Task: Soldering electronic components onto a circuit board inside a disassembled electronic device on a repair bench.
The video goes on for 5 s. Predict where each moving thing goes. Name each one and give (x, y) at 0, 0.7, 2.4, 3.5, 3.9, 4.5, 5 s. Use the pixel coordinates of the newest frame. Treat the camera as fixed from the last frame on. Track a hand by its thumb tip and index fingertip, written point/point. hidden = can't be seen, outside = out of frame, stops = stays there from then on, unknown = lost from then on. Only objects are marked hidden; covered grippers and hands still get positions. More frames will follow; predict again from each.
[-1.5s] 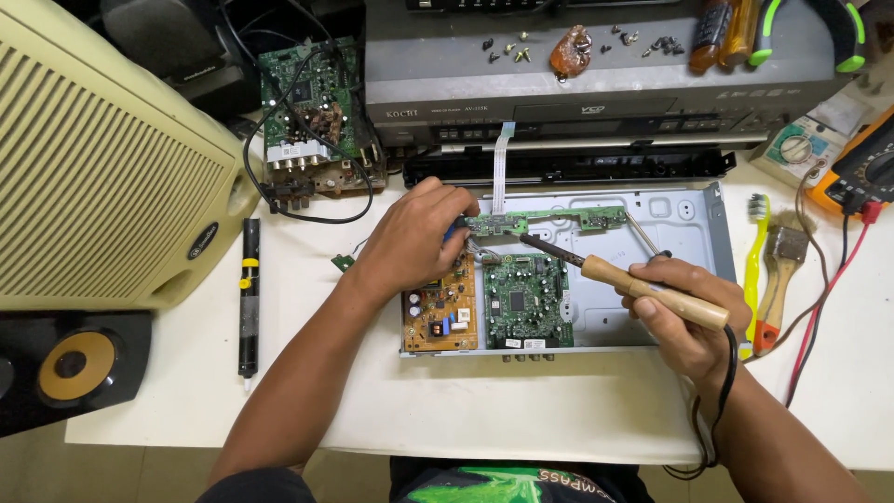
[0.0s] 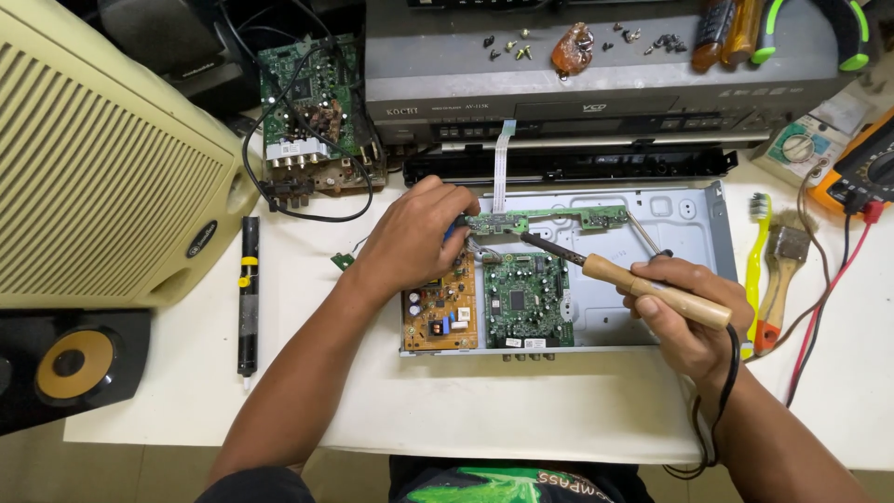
soldering iron with wooden handle: (617, 278) (617, 277) (620, 279) (798, 301) (857, 309) (656, 247) (662, 250)
blue spool of solder wire: (454, 228) (453, 227) (454, 228) (456, 228) (453, 228) (469, 217) (473, 224)
long narrow green circuit board with ribbon cable: (545, 217) (545, 217) (545, 217) (545, 217) (545, 217) (556, 217) (565, 208)
left hand: (465, 230)/(469, 218) (464, 230)/(470, 218) (465, 230)/(469, 219) (463, 233)/(470, 221) (465, 229)/(467, 218) (467, 218)/(481, 209) (494, 231)/(491, 209)

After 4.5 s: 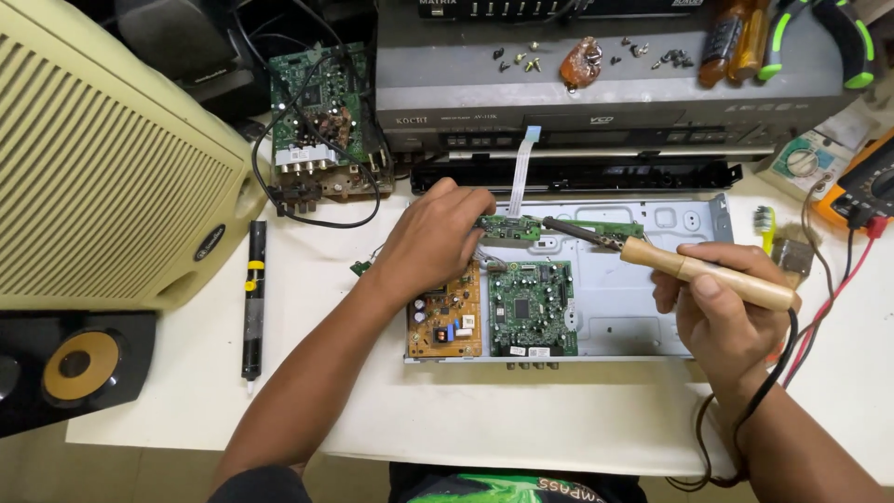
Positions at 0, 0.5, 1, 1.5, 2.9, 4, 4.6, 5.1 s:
soldering iron with wooden handle: (662, 260) (668, 263) (637, 269) (638, 237) (621, 247) stops
left hand: (473, 227)/(487, 218) (500, 241)/(497, 219) (479, 231)/(484, 224) (483, 227)/(484, 226) stops
right hand: (702, 282)/(688, 255) (709, 280)/(695, 256) (677, 294)/(662, 263) (685, 241)/(663, 226) (664, 254)/(646, 237) stops

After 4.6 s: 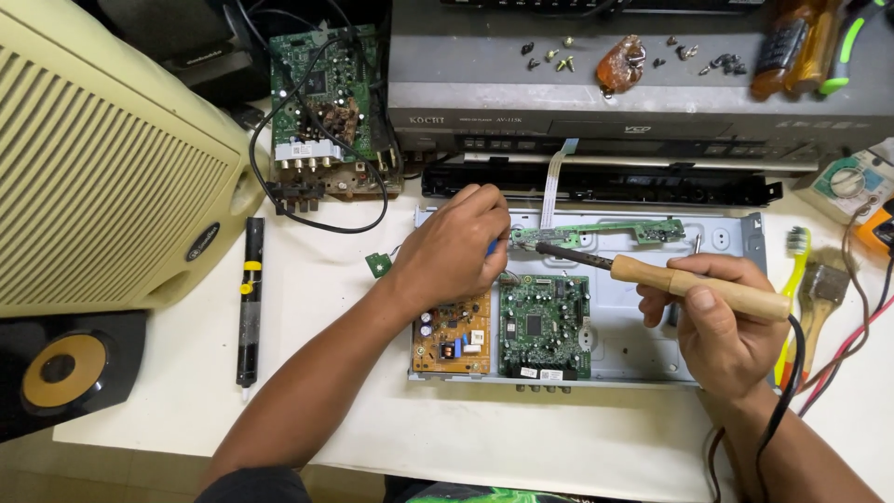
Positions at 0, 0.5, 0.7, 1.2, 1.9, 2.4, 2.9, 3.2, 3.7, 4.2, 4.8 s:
soldering iron with wooden handle: (651, 277) (656, 277) (651, 277) (648, 277) (651, 278) (647, 279) (647, 280) (647, 281) (649, 280) (655, 280) (718, 278)
blue spool of solder wire: (493, 247) (492, 245) (492, 246) (493, 245) (493, 246) (494, 246) (494, 247) (494, 246) (494, 246) (492, 244) (490, 228)
left hand: (502, 239)/(498, 241) (503, 238)/(498, 241) (503, 236)/(498, 239) (505, 238)/(498, 241) (503, 236)/(497, 240) (505, 238)/(500, 243) (504, 238)/(500, 241) (504, 238)/(499, 242) (505, 238)/(499, 242) (503, 235)/(497, 237) (508, 249)/(502, 203)
right hand: (698, 291)/(680, 266) (702, 294)/(685, 266) (699, 294)/(680, 267) (695, 293)/(679, 267) (695, 294)/(682, 267) (693, 295)/(679, 267) (691, 298)/(679, 269) (690, 298)/(678, 269) (692, 301)/(681, 269) (698, 302)/(686, 270) (776, 355)/(779, 301)

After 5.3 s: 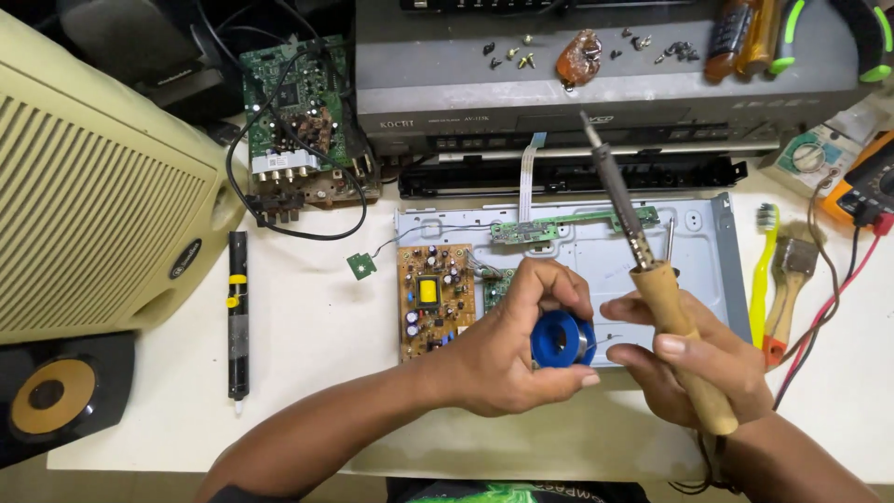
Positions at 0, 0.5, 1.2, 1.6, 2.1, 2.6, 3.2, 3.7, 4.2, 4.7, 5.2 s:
soldering iron with wooden handle: (655, 279) (639, 301) (672, 294) (678, 294) (665, 290) (647, 295) (637, 296) (624, 294) (614, 294) stops
blue spool of solder wire: (563, 340) (559, 350) (534, 318) (538, 325) (449, 232) (448, 250) (453, 262) (452, 262) (452, 263) (453, 263) hidden
left hand: (589, 380)/(573, 303) (603, 380)/(574, 340) (583, 335)/(576, 327) (576, 330)/(567, 328) (477, 222)/(474, 219) (465, 238)/(473, 234) (464, 248)/(472, 245) stops
right hand: (618, 360)/(660, 344) (622, 372)/(641, 362) (652, 360)/(671, 355) (656, 350)/(676, 358) (693, 347)/(705, 299) (676, 321)/(680, 288) (661, 319)/(665, 287) (645, 323)/(650, 290) (635, 321)/(641, 289) stops

